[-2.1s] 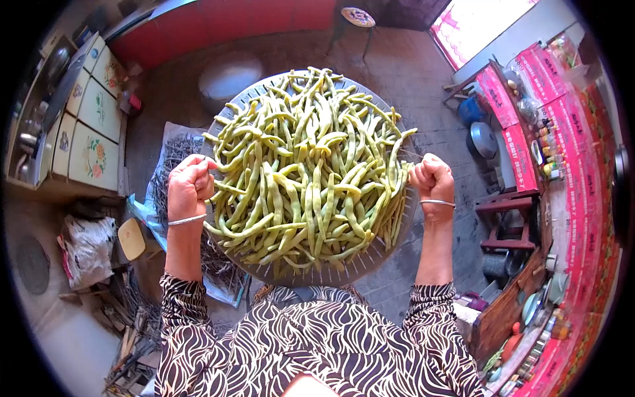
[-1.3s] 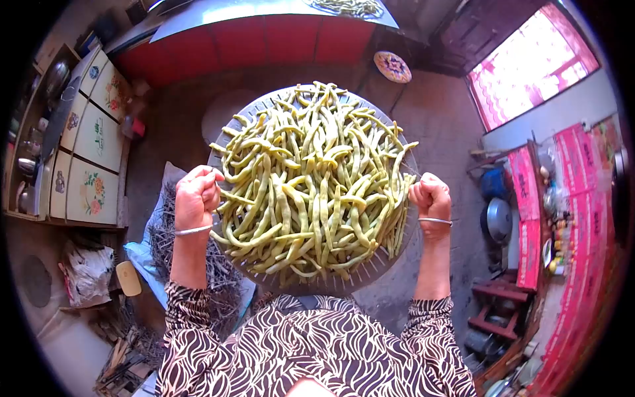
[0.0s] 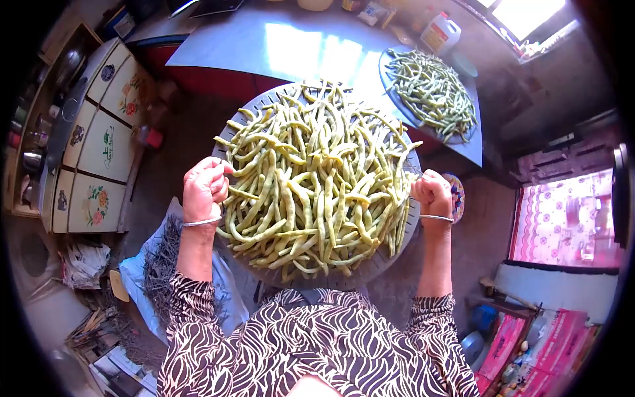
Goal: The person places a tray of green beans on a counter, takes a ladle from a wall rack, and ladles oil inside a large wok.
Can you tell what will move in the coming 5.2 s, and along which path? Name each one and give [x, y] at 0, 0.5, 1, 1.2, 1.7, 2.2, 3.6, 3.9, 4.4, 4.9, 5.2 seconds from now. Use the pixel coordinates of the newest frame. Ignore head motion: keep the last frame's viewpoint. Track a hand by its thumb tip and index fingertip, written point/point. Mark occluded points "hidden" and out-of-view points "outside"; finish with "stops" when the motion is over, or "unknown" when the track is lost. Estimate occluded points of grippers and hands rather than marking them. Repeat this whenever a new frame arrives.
round metal steamer tray of green beans: [316, 186] [324, 160] [281, 140] [324, 175] [327, 283] [299, 295] outside hidden hidden hidden hidden
left hand: [222, 167]/[228, 172] [219, 163]/[226, 166] [208, 165]/[216, 169] [212, 168]/[220, 171] [216, 176]/[223, 180] [202, 184]/[206, 178] outside outside outside outside outside
right hand: [426, 182]/[434, 192] [424, 181]/[432, 193] [418, 179]/[425, 192] [423, 174]/[431, 187] [432, 169]/[433, 185] [433, 173]/[431, 180] outside outside outside outside outside

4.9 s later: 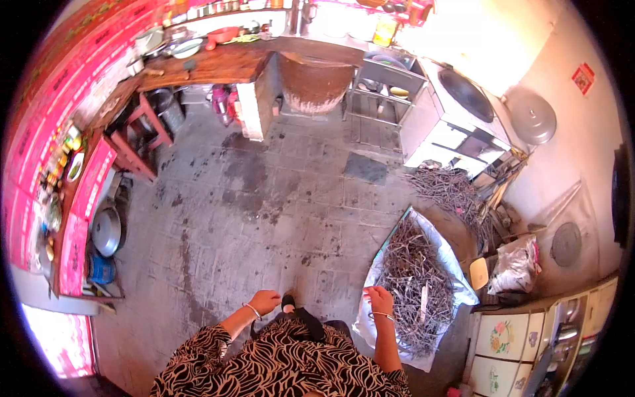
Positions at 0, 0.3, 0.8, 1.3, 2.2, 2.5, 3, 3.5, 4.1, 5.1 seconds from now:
long-handled metal ladle: hidden hidden [387, 2] [387, 2] [387, 2] [387, 2] outside [386, 3] [388, 5] [404, 46]
left hand: [282, 303]/[280, 298] [312, 252]/[311, 251] [337, 183]/[336, 187] [352, 100]/[350, 103] [390, 30]/[389, 30] [396, 1]/outside outside outside outside [414, 35]/[417, 35]
right hand: [370, 291]/[366, 291] [388, 249]/[384, 252] [406, 164]/[403, 168] [401, 116]/[400, 119] [419, 69]/[418, 71] [418, 53]/[417, 55] [426, 54]/[425, 56] [429, 54]/[428, 55] [425, 52]/[424, 54] [419, 41]/[418, 41]

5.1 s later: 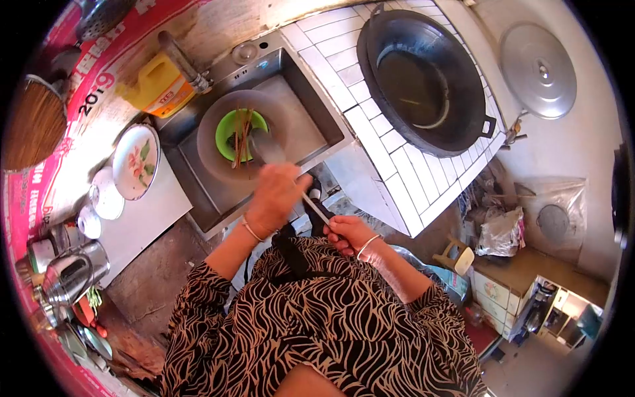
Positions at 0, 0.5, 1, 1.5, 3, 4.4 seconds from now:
long-handled metal ladle: [270, 151] [297, 153] [307, 150] [391, 94] [406, 70] [416, 60]
translucent plastic basin with green bowl and chopsticks: [241, 135] [238, 138] [261, 121] [269, 120] stops
left hand: [295, 192]/[304, 178] [210, 163]/[200, 162] [235, 148]/[225, 150] [247, 157]/[237, 153] [306, 184]/[297, 178] [313, 192]/[304, 186]
right hand: [331, 226]/[328, 231] [349, 214]/[347, 221] [352, 219]/[349, 225] [398, 193]/[395, 191] [433, 106]/[432, 110] [446, 101]/[448, 106]

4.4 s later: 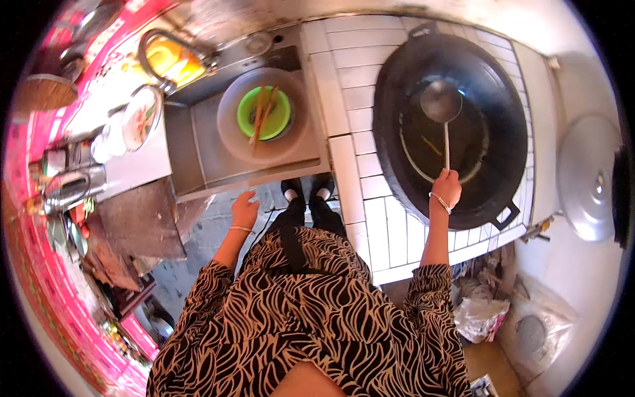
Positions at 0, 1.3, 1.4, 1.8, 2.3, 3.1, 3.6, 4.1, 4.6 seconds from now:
long-handled metal ladle: [442, 105] [363, 81] [340, 84] [320, 74] [456, 136] [428, 90] [324, 93] [358, 67] [449, 132]
right hand: [445, 170]/[446, 176] [398, 159]/[398, 162] [385, 156]/[388, 160] [373, 146]/[378, 147] [454, 178]/[454, 183] [433, 159]/[431, 162] [373, 157]/[376, 161] [397, 150]/[402, 150] [446, 174]/[446, 179]

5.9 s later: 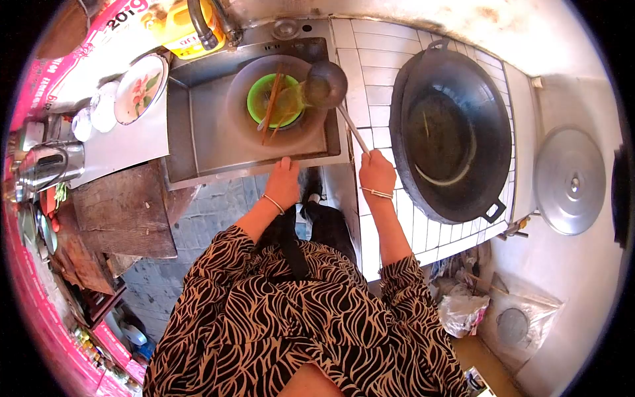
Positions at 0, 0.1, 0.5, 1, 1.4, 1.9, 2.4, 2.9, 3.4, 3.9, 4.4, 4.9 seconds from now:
long-handled metal ladle: [326, 87] [325, 87] [428, 99] [450, 137] [436, 119] [432, 109] [410, 101] [361, 84] [440, 122] [430, 125] [432, 112] [433, 111]
single green bean: [427, 123] [427, 123] [427, 123] [427, 123] [427, 123] [427, 123] [427, 123] [427, 123] [427, 123] [421, 123] [422, 106] [414, 98]
left hand: [295, 186]/[296, 165] [297, 183]/[296, 163] [312, 157]/[308, 150] [326, 138]/[319, 139] [332, 136]/[328, 138] [332, 138]/[327, 140] [328, 143]/[324, 144] [333, 141]/[328, 141] [332, 138]/[326, 139] [331, 137]/[327, 140] [338, 135]/[333, 131] [409, 113]/[403, 104]
right hand: [365, 154]/[370, 161] [366, 155]/[370, 161] [430, 166]/[432, 172] [454, 178]/[455, 182] [442, 161]/[443, 165] [440, 164]/[437, 166] [438, 171]/[436, 175] [406, 147]/[408, 149] [450, 174]/[452, 176] [443, 172]/[445, 175] [445, 169]/[444, 173] [452, 180]/[450, 182]

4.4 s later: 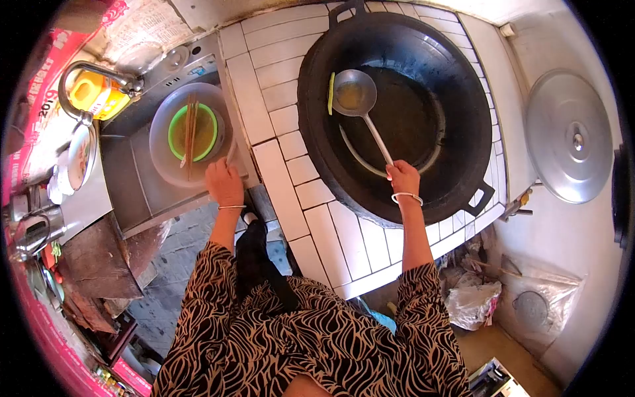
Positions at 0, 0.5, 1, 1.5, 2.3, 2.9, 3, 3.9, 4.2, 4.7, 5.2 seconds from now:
long-handled metal ladle: [355, 96] [337, 95] [307, 112] [205, 126] [391, 124] [361, 95] [354, 87] [247, 68] [387, 102] [373, 111] [336, 67]
single green bean: [331, 93] [306, 87] [267, 36] stops
left hand: [232, 161]/[227, 158] [304, 109]/[295, 101] [227, 62]/[219, 53] [240, 175]/[238, 173] [234, 162]/[233, 163] stops
right hand: [388, 166]/[389, 171] [385, 184]/[385, 186] [369, 200]/[370, 201] [293, 177]/[296, 176] [410, 175]/[413, 179] [390, 163]/[390, 167] [389, 161]/[389, 164] [324, 149]/[330, 150] [409, 163]/[413, 169] [394, 163]/[398, 166] [376, 150]/[375, 154]

